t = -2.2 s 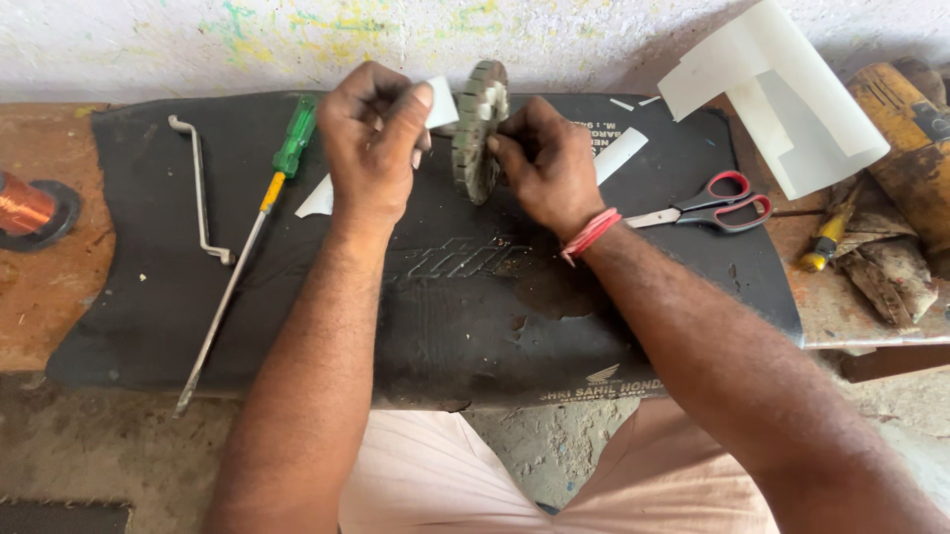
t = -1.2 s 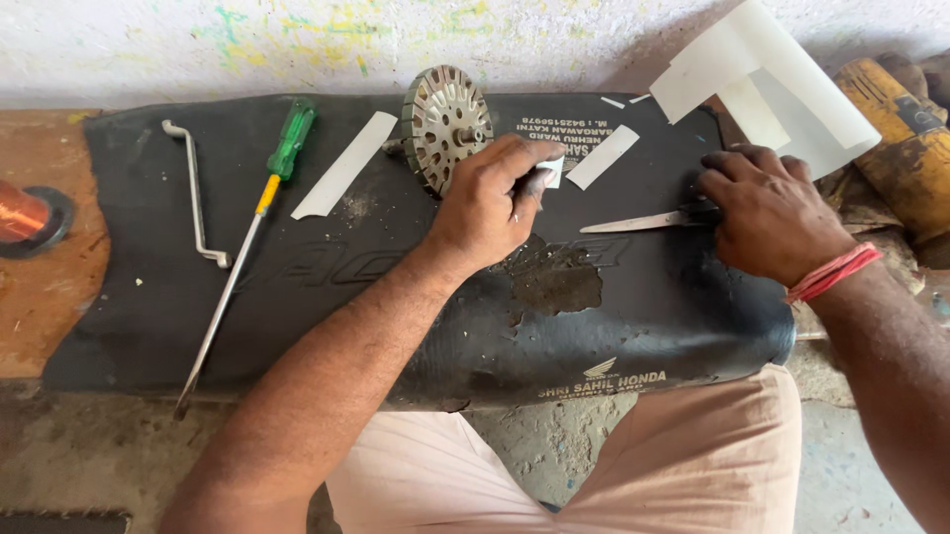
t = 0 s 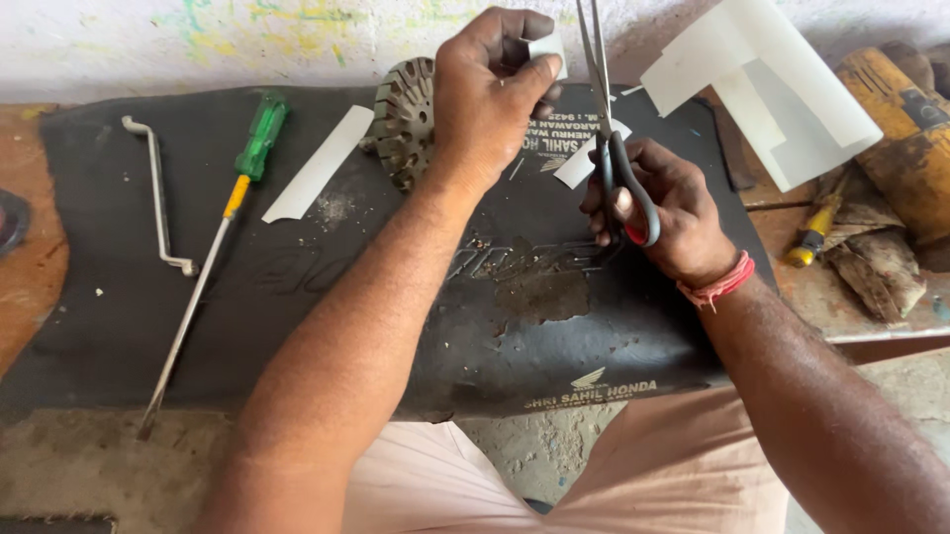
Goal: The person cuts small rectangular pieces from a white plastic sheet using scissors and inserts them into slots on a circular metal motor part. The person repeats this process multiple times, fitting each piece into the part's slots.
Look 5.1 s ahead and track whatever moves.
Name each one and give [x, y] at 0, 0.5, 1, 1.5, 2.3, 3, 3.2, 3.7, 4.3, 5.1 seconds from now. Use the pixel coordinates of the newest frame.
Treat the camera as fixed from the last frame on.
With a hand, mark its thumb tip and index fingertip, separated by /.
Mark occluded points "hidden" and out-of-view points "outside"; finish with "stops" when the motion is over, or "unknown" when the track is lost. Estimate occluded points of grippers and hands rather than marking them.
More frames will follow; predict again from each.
scissors with red and black handles: [609, 136] [577, 156] [578, 152] [580, 153] [579, 152] [666, 143] [675, 159] [688, 171] stops
small white plastic piece: [548, 53] [543, 50] [548, 49] [549, 50] [546, 50] [604, 181] [596, 212] [586, 210] [575, 214] [578, 217]
left hand: [553, 56]/[550, 28] [547, 55]/[544, 33] [553, 54]/[550, 41] [556, 56]/[552, 44] [555, 55]/[551, 46] [611, 204]/[591, 186] [595, 223]/[590, 202] [576, 198]/[581, 173] [556, 205]/[562, 188] [555, 212]/[569, 202]
right hand: [617, 192]/[602, 168] [587, 224]/[577, 182] [582, 229]/[579, 189] [583, 229]/[582, 189] [578, 230]/[584, 194] [677, 180]/[693, 167] [701, 198]/[709, 188] [600, 210]/[600, 192] [593, 215]/[592, 203] [595, 218]/[591, 207]

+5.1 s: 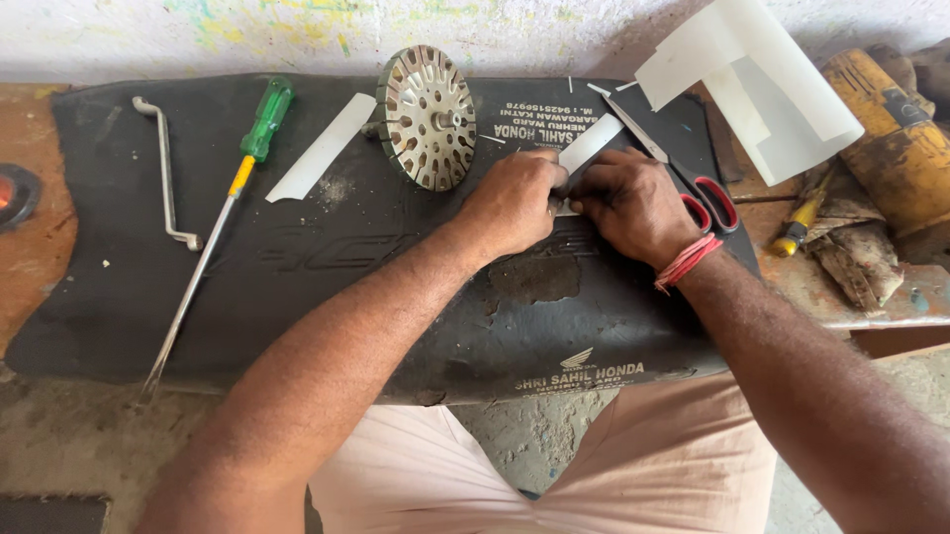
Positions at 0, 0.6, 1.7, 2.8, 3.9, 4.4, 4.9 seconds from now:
scissors with red and black handles: [668, 160] [668, 160] [668, 160] [689, 210] [695, 215] [696, 208] [703, 220]
left hand: [543, 202]/[556, 192] [550, 211]/[558, 199] [552, 228]/[547, 204] [560, 227]/[550, 204] [560, 218]/[560, 203] [561, 223]/[558, 211] [560, 224]/[549, 209]
right hand: [580, 207]/[576, 196] [580, 210]/[577, 199] [607, 205]/[600, 190] [614, 197]/[621, 184] [597, 190]/[617, 183] [590, 190]/[604, 186] [592, 193]/[604, 191]

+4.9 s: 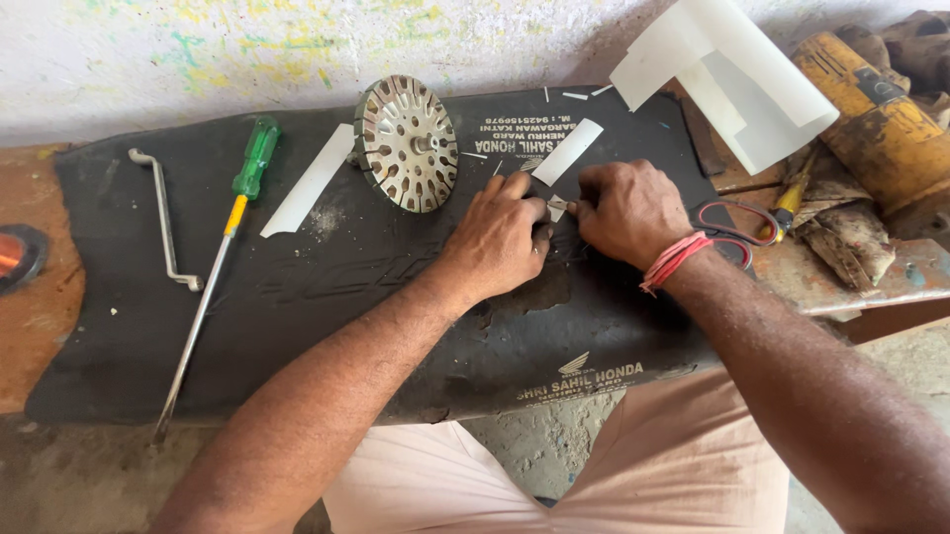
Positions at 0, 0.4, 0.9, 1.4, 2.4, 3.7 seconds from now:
scissors with red and black handles: [680, 225] [680, 236] [646, 214] [688, 243] [662, 213] [662, 213]
small white plastic piece: [557, 208] [556, 210] [555, 208] [561, 204] [541, 206] [538, 210]
left hand: [545, 238]/[534, 224] [545, 237]/[535, 224] [551, 234]/[539, 209] [567, 229]/[548, 184] [519, 226]/[532, 177] [511, 221]/[524, 195]
right hand: [574, 205]/[587, 202] [578, 202]/[589, 199] [594, 195]/[597, 181] [613, 204]/[604, 193] [576, 218]/[556, 205] [599, 232]/[558, 214]

